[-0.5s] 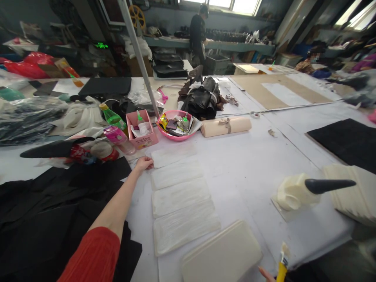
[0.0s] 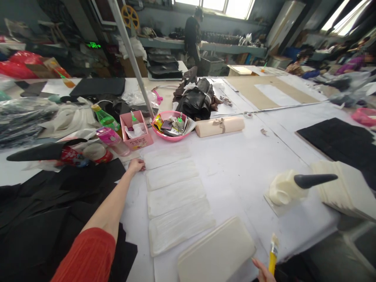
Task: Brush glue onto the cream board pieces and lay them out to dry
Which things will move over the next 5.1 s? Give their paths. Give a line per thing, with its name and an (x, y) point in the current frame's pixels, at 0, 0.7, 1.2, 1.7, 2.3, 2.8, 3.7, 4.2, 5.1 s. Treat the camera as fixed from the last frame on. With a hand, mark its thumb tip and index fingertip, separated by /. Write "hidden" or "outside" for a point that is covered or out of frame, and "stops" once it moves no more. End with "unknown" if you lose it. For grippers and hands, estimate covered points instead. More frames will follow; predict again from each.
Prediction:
yellow-handled glue brush: hidden (305, 246) (296, 210) (302, 222) (319, 223) (317, 229) outside (281, 271) outside
left hand: (147, 164)/(145, 164) (177, 208)/(173, 210) outside outside outside outside outside stops

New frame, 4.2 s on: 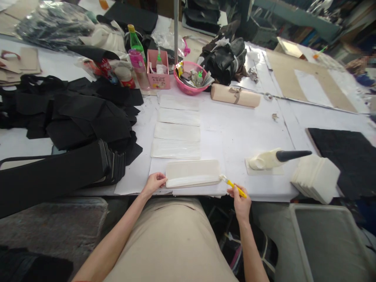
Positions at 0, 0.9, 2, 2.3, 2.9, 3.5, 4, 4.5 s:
yellow-handled glue brush: (233, 186) (190, 183) (215, 177) (183, 180) (180, 190) (217, 182) (228, 179) (225, 173)
right hand: (235, 186)/(234, 185) (191, 185)/(190, 181) (214, 179)/(215, 177) (184, 184)/(182, 180) (182, 193)/(179, 191) (216, 186)/(215, 182) (229, 180)/(227, 178) (227, 174)/(225, 173)

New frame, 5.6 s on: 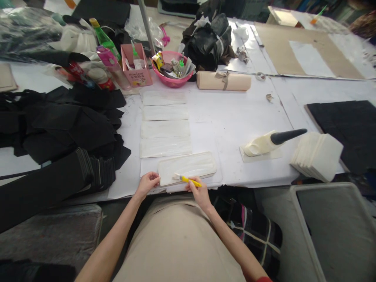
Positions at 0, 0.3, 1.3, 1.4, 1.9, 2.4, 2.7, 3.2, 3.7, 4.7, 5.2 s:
yellow-handled glue brush: (188, 180) (188, 182) (230, 172) (226, 171) (220, 167) (189, 167) (203, 168) (179, 189) (231, 183) (243, 180) (240, 177)
cream board piece: (187, 168) (186, 168) (188, 168) (187, 168) (188, 168) (189, 167) (189, 167) (188, 167) (189, 168) (224, 98) (209, 94)
left hand: (161, 178)/(159, 178) (161, 178)/(159, 178) (162, 177)/(159, 178) (162, 177)/(159, 178) (163, 177)/(160, 178) (164, 177)/(160, 178) (164, 177)/(160, 178) (164, 177)/(160, 179) (164, 177)/(160, 179) (218, 89)/(212, 88) (195, 94)/(193, 95)
right hand: (191, 181)/(189, 180) (190, 185)/(188, 183) (229, 173)/(227, 171) (226, 174)/(224, 171) (220, 170)/(218, 166) (192, 168)/(189, 167) (202, 172)/(199, 168) (182, 196)/(177, 194) (229, 187)/(226, 181) (245, 185)/(243, 181) unknown

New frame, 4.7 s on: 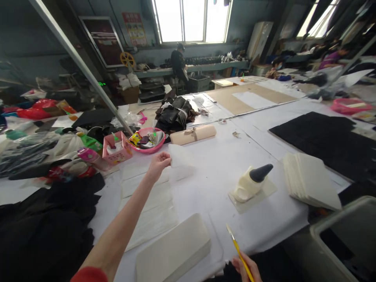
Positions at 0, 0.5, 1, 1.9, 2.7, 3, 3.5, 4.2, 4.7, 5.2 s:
yellow-handled glue brush: (240, 254) (234, 250) (229, 246) (257, 211) (261, 215) (262, 214) (251, 221) (156, 273) outside (187, 266)
cream board piece: (183, 162) (181, 152) (182, 154) (182, 151) stops
cream board piece: (173, 249) (173, 249) (173, 249) (173, 249) (173, 249) (173, 249) (173, 249) (166, 255) stops
left hand: (173, 160)/(170, 159) (168, 156)/(167, 156) (164, 158)/(164, 159) (143, 265)/(134, 273) (142, 272)/(136, 277) (141, 272)/(136, 277) (139, 275)/(136, 279) stops

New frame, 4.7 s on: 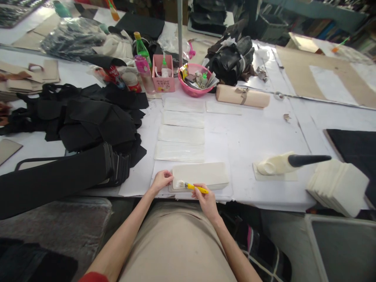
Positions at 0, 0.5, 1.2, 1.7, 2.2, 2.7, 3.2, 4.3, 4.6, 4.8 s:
yellow-handled glue brush: (195, 187) (219, 187) (238, 191) (200, 178) (189, 174) (188, 178) (207, 184) (195, 175) (232, 178) (219, 177)
right hand: (196, 188)/(194, 186) (220, 190)/(219, 186) (237, 192)/(236, 189) (203, 181)/(200, 178) (191, 176)/(189, 174) (189, 178)/(187, 178) (209, 187)/(208, 185) (198, 177)/(195, 175) (234, 179)/(233, 178) (221, 181)/(219, 177)

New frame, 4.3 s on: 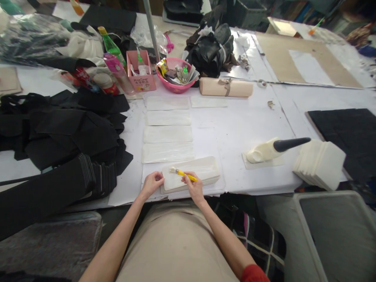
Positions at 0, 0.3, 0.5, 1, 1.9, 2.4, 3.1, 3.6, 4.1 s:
yellow-handled glue brush: (184, 174) (221, 171) (208, 173) (203, 171) (223, 174) (229, 184) (212, 189) (204, 191) (216, 176)
right hand: (187, 175)/(184, 174) (223, 172)/(222, 171) (210, 176)/(208, 172) (208, 173)/(206, 170) (225, 178)/(223, 174) (231, 187)/(228, 187) (216, 192)/(213, 189) (206, 196)/(202, 192) (218, 181)/(214, 175)

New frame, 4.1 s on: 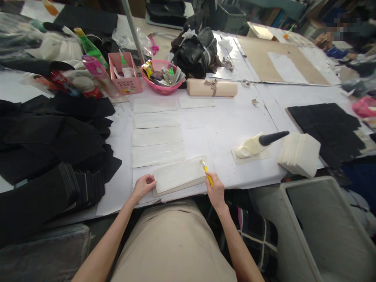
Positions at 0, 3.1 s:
yellow-handled glue brush: (207, 173) (247, 173)
cream board piece: (180, 174) (204, 115)
left hand: (157, 182)/(154, 183) (185, 117)/(184, 118)
right hand: (209, 178)/(206, 173) (249, 173)/(248, 174)

